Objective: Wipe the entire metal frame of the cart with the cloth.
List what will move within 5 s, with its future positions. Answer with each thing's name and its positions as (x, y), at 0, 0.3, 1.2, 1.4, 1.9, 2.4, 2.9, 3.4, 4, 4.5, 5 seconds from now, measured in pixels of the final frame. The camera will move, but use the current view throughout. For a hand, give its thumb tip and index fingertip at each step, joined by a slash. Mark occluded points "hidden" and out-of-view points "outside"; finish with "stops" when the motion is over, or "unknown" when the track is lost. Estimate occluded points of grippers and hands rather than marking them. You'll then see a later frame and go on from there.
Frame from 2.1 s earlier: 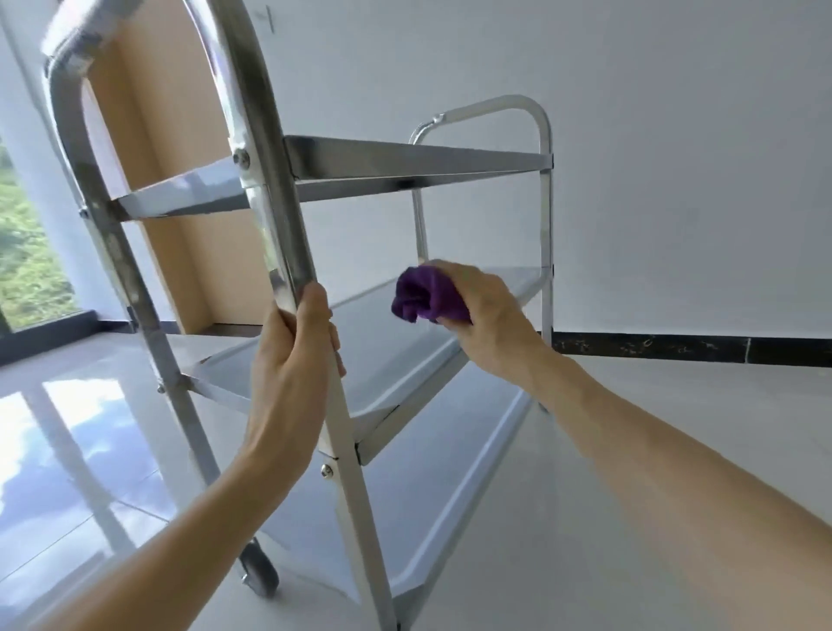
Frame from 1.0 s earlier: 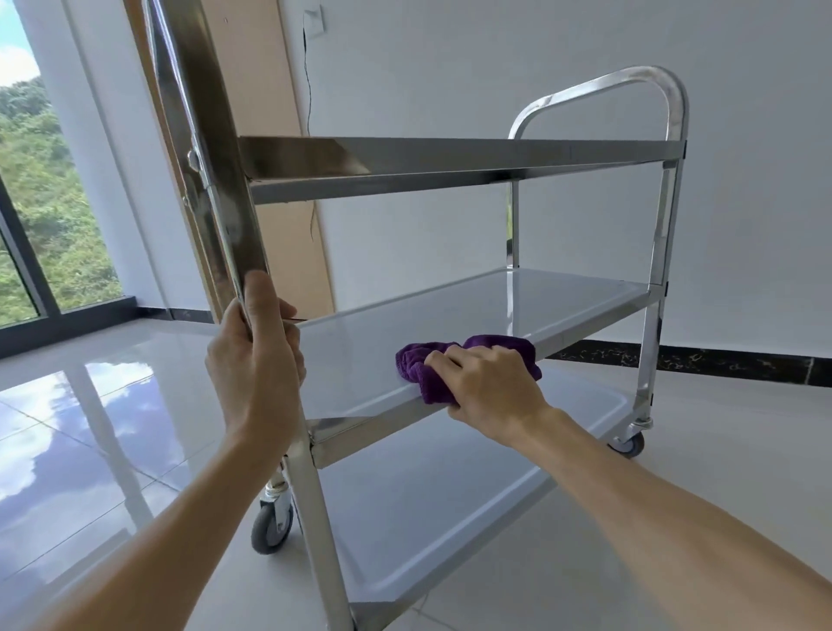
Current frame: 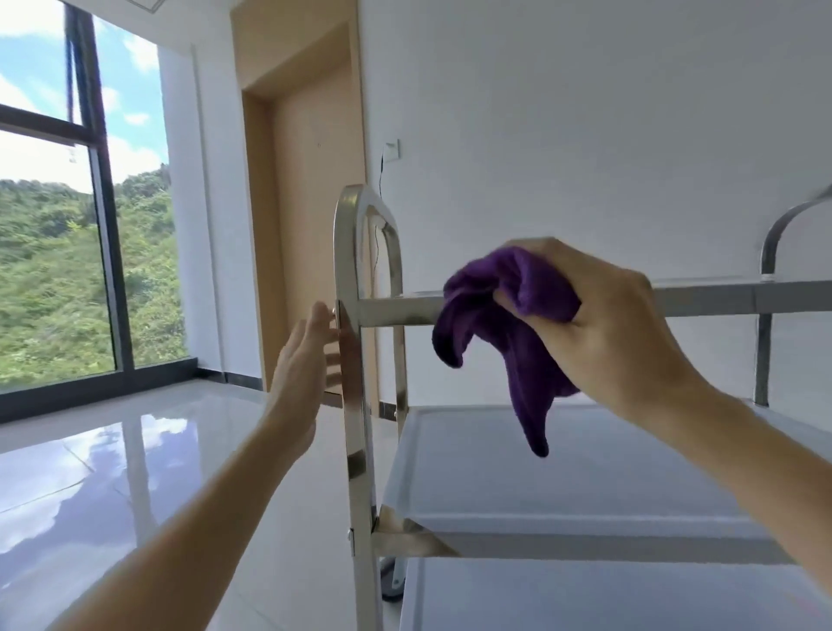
purple cloth: (504, 325) (462, 197) (557, 292) (568, 294) (576, 296) (704, 287) (676, 287) (632, 288) (797, 277) (807, 277) (788, 278)
three-tier steel cart: (585, 462) (585, 462) (621, 446) (623, 451) (634, 458) (640, 453) (596, 433) (568, 425) (584, 413) stops
left hand: (321, 306)/(351, 320) (338, 195)/(345, 211) (372, 227)/(354, 198) (374, 228)/(361, 199) (374, 225)/(358, 198) (502, 248)/(503, 240) (543, 272)/(532, 306) (523, 276)/(518, 304) (533, 275)/(541, 289) (537, 270)/(546, 286) (691, 254)/(695, 260)
right hand: (510, 297)/(492, 270) (469, 162)/(437, 136) (517, 336)/(516, 272) (520, 336)/(525, 277) (554, 330)/(541, 278) (673, 320)/(666, 274) (657, 313)/(652, 278) (606, 311)/(609, 282) (757, 306)/(761, 272) (783, 304)/(776, 271) (760, 298)/(758, 269)

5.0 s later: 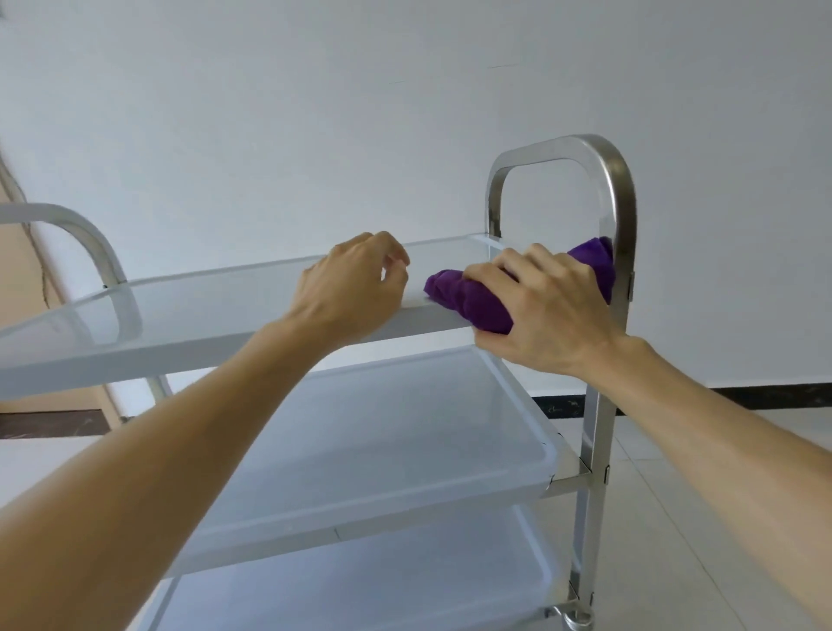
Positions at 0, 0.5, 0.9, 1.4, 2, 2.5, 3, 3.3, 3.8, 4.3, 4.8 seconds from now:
purple cloth: (507, 289) (660, 219) (598, 361) (602, 334) (595, 462) (531, 456) (520, 495) (426, 508) (441, 513) (348, 508) (264, 519)
left hand: (394, 258)/(405, 260) (430, 275)/(421, 302) (417, 273)/(405, 299) (415, 274)/(403, 302) (431, 367)/(443, 330) (424, 515)/(424, 482) (411, 535)/(413, 504) (415, 553)/(396, 475) (443, 546)/(417, 487) (363, 565)/(373, 484) (278, 573)/(289, 503)
right hand: (479, 321)/(477, 275) (618, 201)/(673, 167) (557, 360)/(608, 318) (567, 321)/(610, 299) (570, 448)/(600, 427) (502, 466)/(538, 424) (500, 470)/(498, 476) (421, 457)/(418, 475) (503, 451)/(495, 447) (518, 455)/(494, 445) (374, 474)/(373, 468)

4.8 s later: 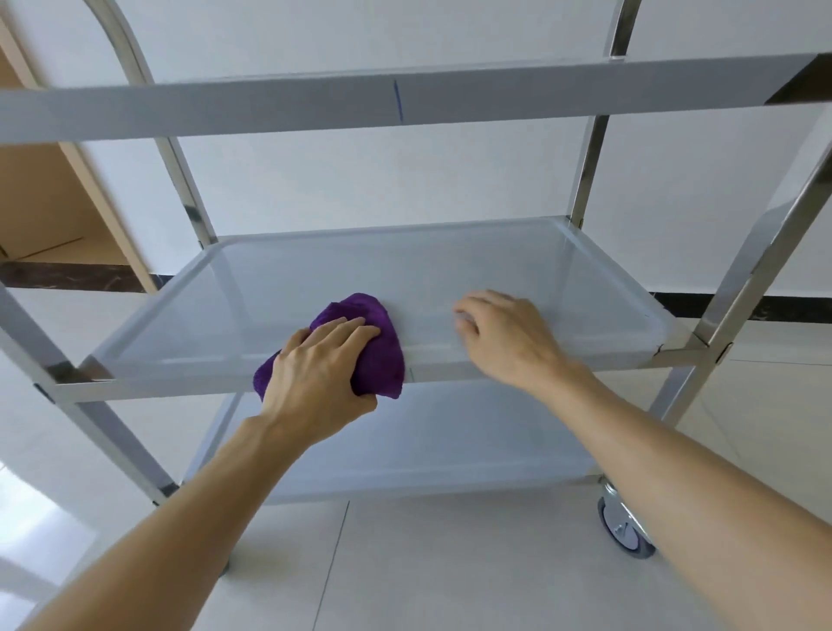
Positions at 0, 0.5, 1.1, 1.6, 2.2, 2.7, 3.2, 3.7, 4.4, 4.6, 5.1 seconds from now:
purple cloth: (348, 346) (305, 362) (227, 384) (173, 426) (234, 491) (262, 516) (256, 529) (374, 519) (378, 529) (390, 521) (398, 520)
left hand: (365, 397)/(373, 335) (312, 408)/(326, 347) (263, 432)/(254, 367) (204, 463)/(188, 413) (245, 506)/(242, 472) (276, 561)/(271, 500) (240, 591)/(261, 495) (357, 546)/(379, 490) (358, 561)/(373, 500) (377, 555)/(379, 483) (340, 560)/(355, 482)
right hand: (465, 315)/(458, 312) (429, 327)/(416, 306) (458, 332)/(444, 312) (449, 342)/(456, 341) (424, 337)/(427, 324) (323, 461)/(316, 460) (423, 546)/(410, 473) (451, 555)/(416, 477) (431, 564)/(414, 480) (426, 543)/(412, 466) (420, 543)/(394, 496)

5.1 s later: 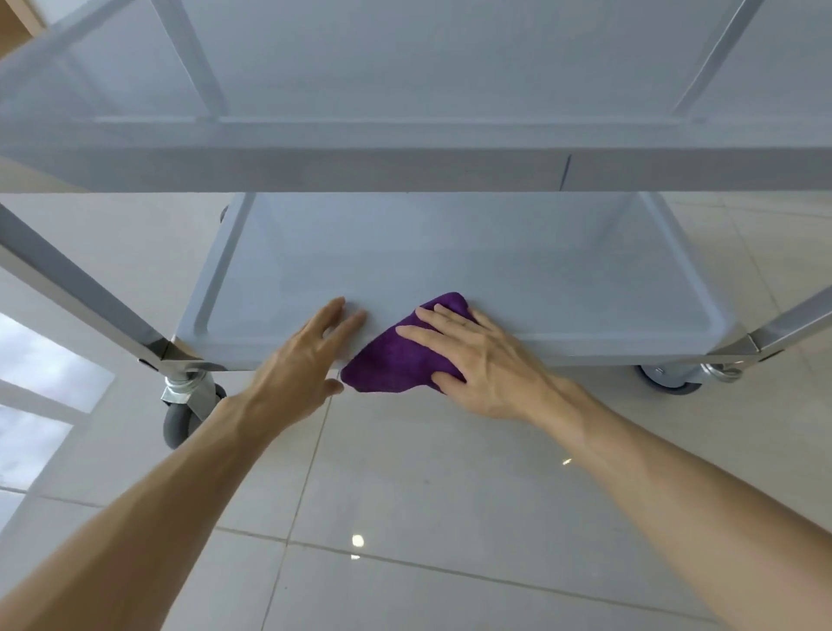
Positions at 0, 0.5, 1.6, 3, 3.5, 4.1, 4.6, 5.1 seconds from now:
purple cloth: (411, 347) (460, 344) (521, 342) outside (748, 312) outside hidden hidden
three-tier steel cart: (462, 78) (462, 78) (462, 78) (462, 78) (462, 78) (462, 78) (462, 78) outside
left hand: (342, 388)/(358, 307) (363, 394)/(379, 316) (437, 350)/(465, 307) (757, 164)/(803, 75) (736, 166)/(799, 74) (805, 46)/outside unknown
right hand: (436, 372)/(406, 322) (486, 376)/(459, 323) (562, 354)/(530, 311) outside (782, 322)/(784, 302) outside unknown

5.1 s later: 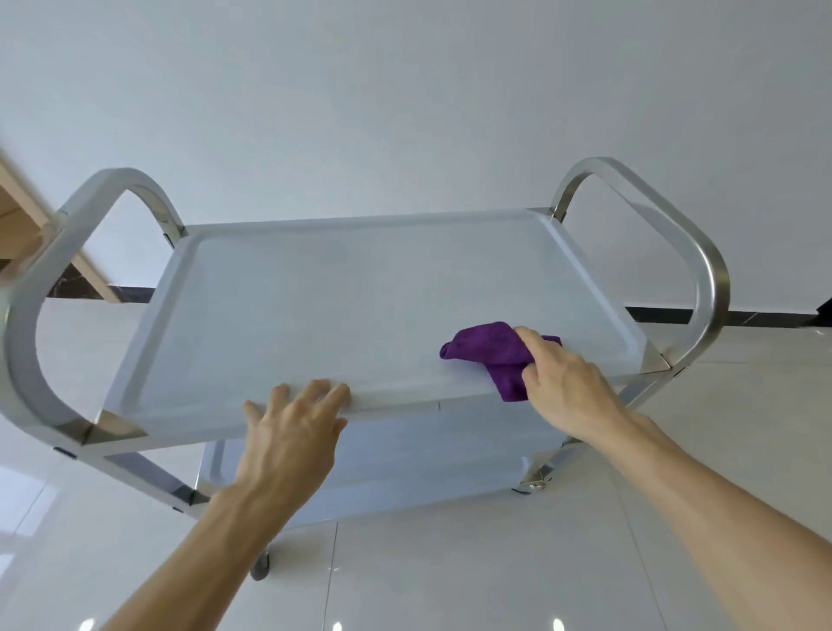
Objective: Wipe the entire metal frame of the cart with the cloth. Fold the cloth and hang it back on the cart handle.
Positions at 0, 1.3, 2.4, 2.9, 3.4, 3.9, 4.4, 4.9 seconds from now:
purple cloth: (498, 355) (546, 235) (538, 209) (513, 145) (484, 31) (473, 18) outside (453, 34)
three-tier steel cart: (377, 338) (463, 260) (466, 216) (473, 195) stops
left hand: (335, 428)/(336, 410) (428, 262)/(428, 247) (435, 225)/(439, 214) (473, 126)/(465, 142) (471, 19)/(468, 39) (448, 43)/(444, 66) (445, 29)/(458, 73) outside/(478, 31)
right hand: (534, 365)/(514, 329) (569, 244)/(555, 221) (560, 215)/(545, 201) (534, 154)/(521, 139) outside/(516, 19) outside outside outside

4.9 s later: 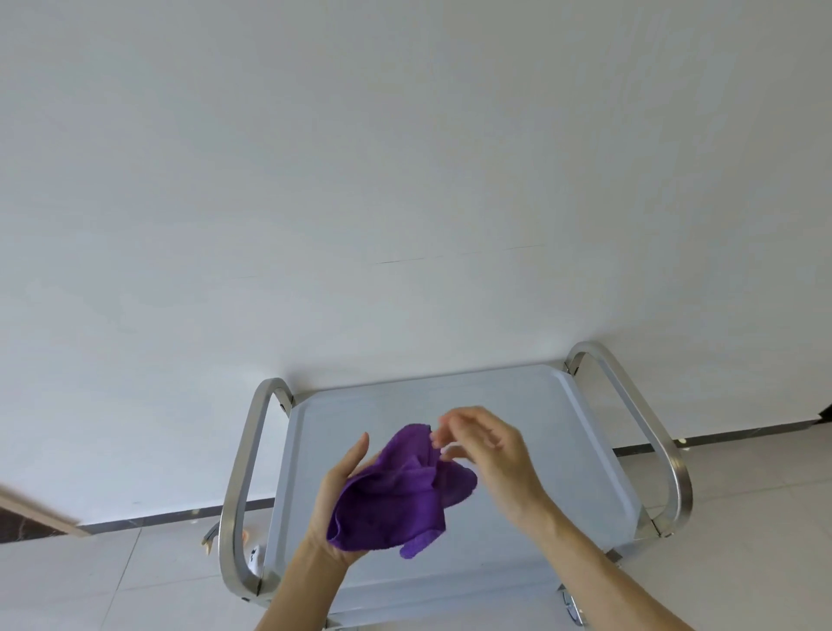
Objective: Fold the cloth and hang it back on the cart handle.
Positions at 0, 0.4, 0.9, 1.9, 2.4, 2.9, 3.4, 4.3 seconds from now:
purple cloth: (397, 496) (425, 458) (397, 477) (271, 421) (238, 434) (236, 441) (237, 452) (239, 465)
left hand: (379, 435)/(424, 449) (399, 387)/(451, 395) (293, 446)/(344, 453) (197, 432)/(207, 435) (183, 410)/(185, 420) (218, 444)/(220, 447) (233, 482)/(229, 471) (234, 484)/(228, 474)
right hand: (453, 418)/(440, 426) (491, 426)/(443, 434) (464, 399)/(449, 418) (317, 337)/(317, 360) (295, 388)/(297, 403) (291, 432)/(287, 434) (244, 430)/(245, 429) (223, 430)/(231, 436)

